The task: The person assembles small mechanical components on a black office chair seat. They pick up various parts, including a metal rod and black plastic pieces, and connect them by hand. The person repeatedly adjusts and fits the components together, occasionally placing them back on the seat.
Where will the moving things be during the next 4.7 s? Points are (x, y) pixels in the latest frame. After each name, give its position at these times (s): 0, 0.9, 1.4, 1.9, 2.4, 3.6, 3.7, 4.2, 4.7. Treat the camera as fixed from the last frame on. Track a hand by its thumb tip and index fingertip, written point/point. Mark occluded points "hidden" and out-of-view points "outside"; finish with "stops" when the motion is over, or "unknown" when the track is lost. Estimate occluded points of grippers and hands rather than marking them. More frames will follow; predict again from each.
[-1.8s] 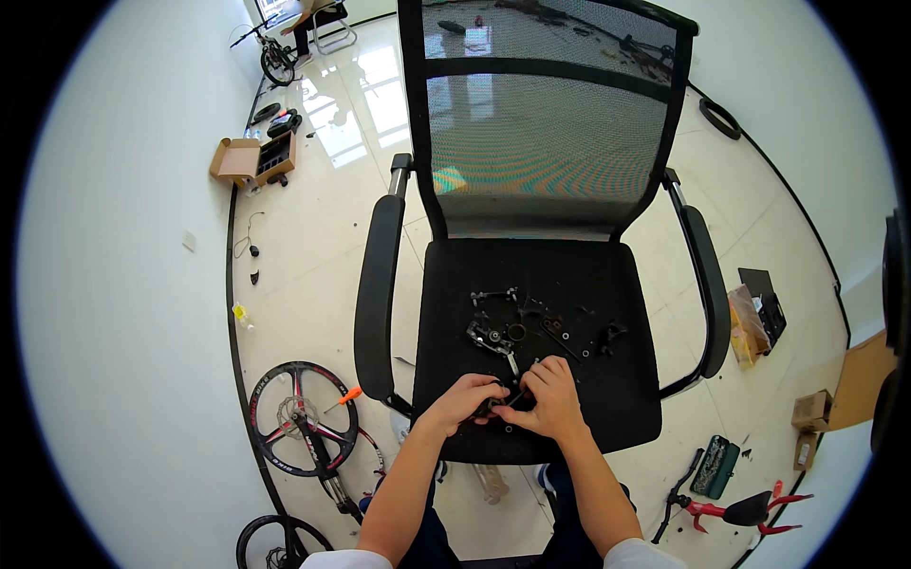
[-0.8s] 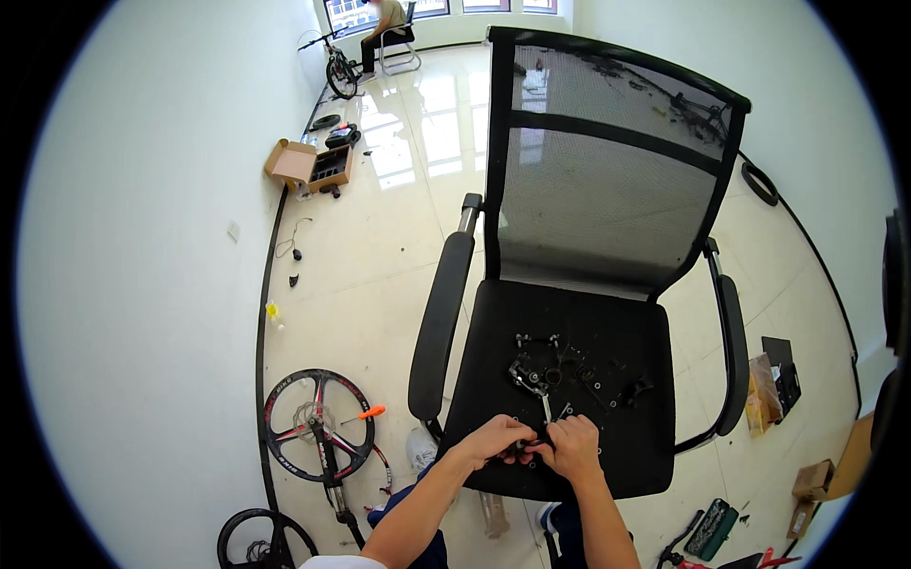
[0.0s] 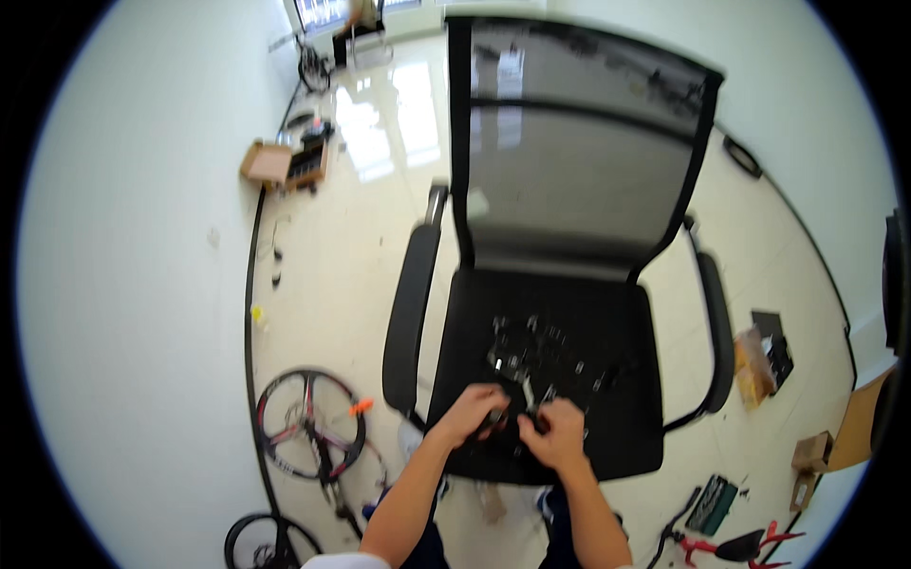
black derailleur cage with pulley: (495, 421) (500, 429) (498, 427) (500, 420) (491, 396) stops
left hand: (506, 399)/(504, 411) (515, 407)/(515, 419) (514, 405)/(513, 418) (512, 402)/(513, 410) (505, 391)/(497, 394) stops
right hand: (518, 422)/(545, 429) (510, 427)/(531, 432) (513, 421)/(532, 425) (505, 422)/(523, 428) (511, 401)/(523, 433) (519, 399)/(523, 432) (514, 402)/(517, 434) (515, 403)/(516, 431) (510, 409)/(509, 429)

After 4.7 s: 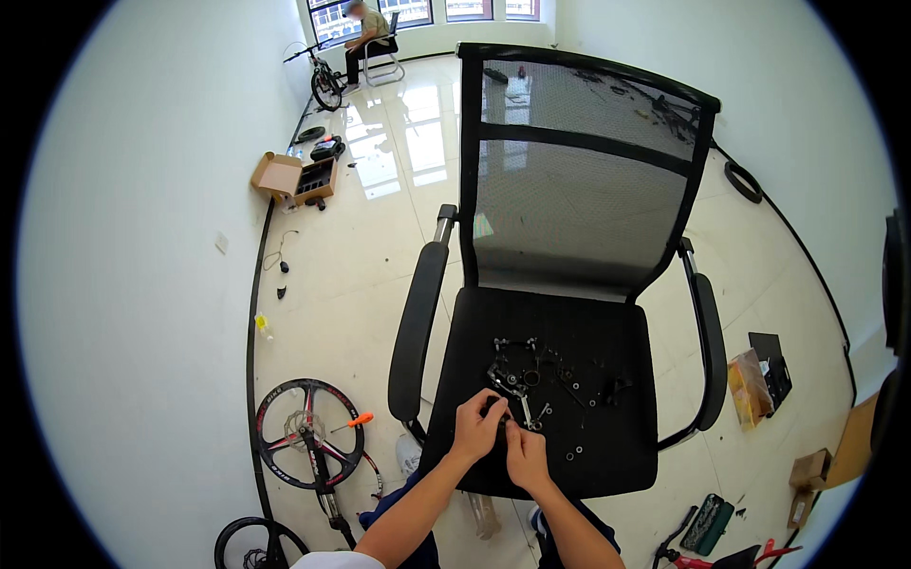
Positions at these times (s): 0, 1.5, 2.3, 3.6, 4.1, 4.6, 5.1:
black derailleur cage with pulley: (498, 411) (496, 425) (500, 421) (490, 420) (491, 438) (491, 435) (498, 422)
left hand: (502, 399)/(503, 407) (503, 393)/(504, 411) (506, 394)/(508, 411) (498, 391)/(496, 412) (511, 411)/(501, 435) (504, 406)/(499, 428) (505, 392)/(507, 414)
right hand: (510, 422)/(509, 441) (504, 426)/(515, 450) (511, 430)/(512, 447) (503, 425)/(510, 437) (503, 439)/(518, 444) (499, 440)/(510, 444) (512, 429)/(511, 452)

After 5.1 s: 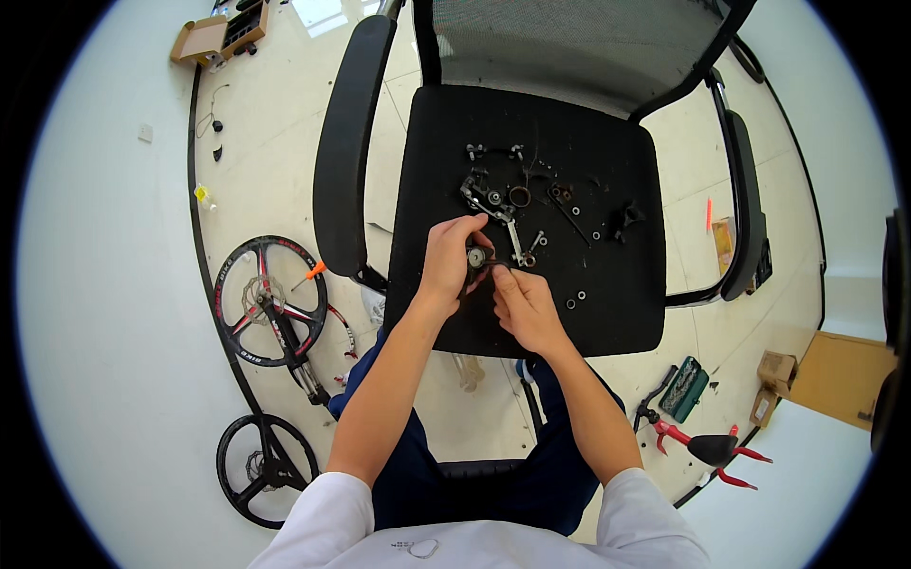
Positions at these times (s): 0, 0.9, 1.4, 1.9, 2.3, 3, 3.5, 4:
black derailleur cage with pulley: (475, 259) (471, 249) (470, 267) (467, 286) (470, 285) (487, 280) (513, 289) (526, 295)
small dark-handled hand tool: (500, 263) (497, 263) (495, 264) (486, 289) (486, 283) (509, 285) (558, 272) hidden
left hand: (483, 216)/(487, 248) (478, 222)/(473, 246) (475, 218)/(482, 251) (489, 237)/(482, 278) (490, 232)/(481, 277) (503, 236)/(496, 273) (525, 254)/(526, 275) (543, 283)/(534, 287)
right hand: (495, 268)/(495, 300) (494, 262)/(502, 298) (492, 271)/(486, 283) (486, 291)/(496, 298) (485, 293)/(498, 298) (492, 282)/(515, 292) (547, 255)/(556, 264) (575, 227)/(557, 228)

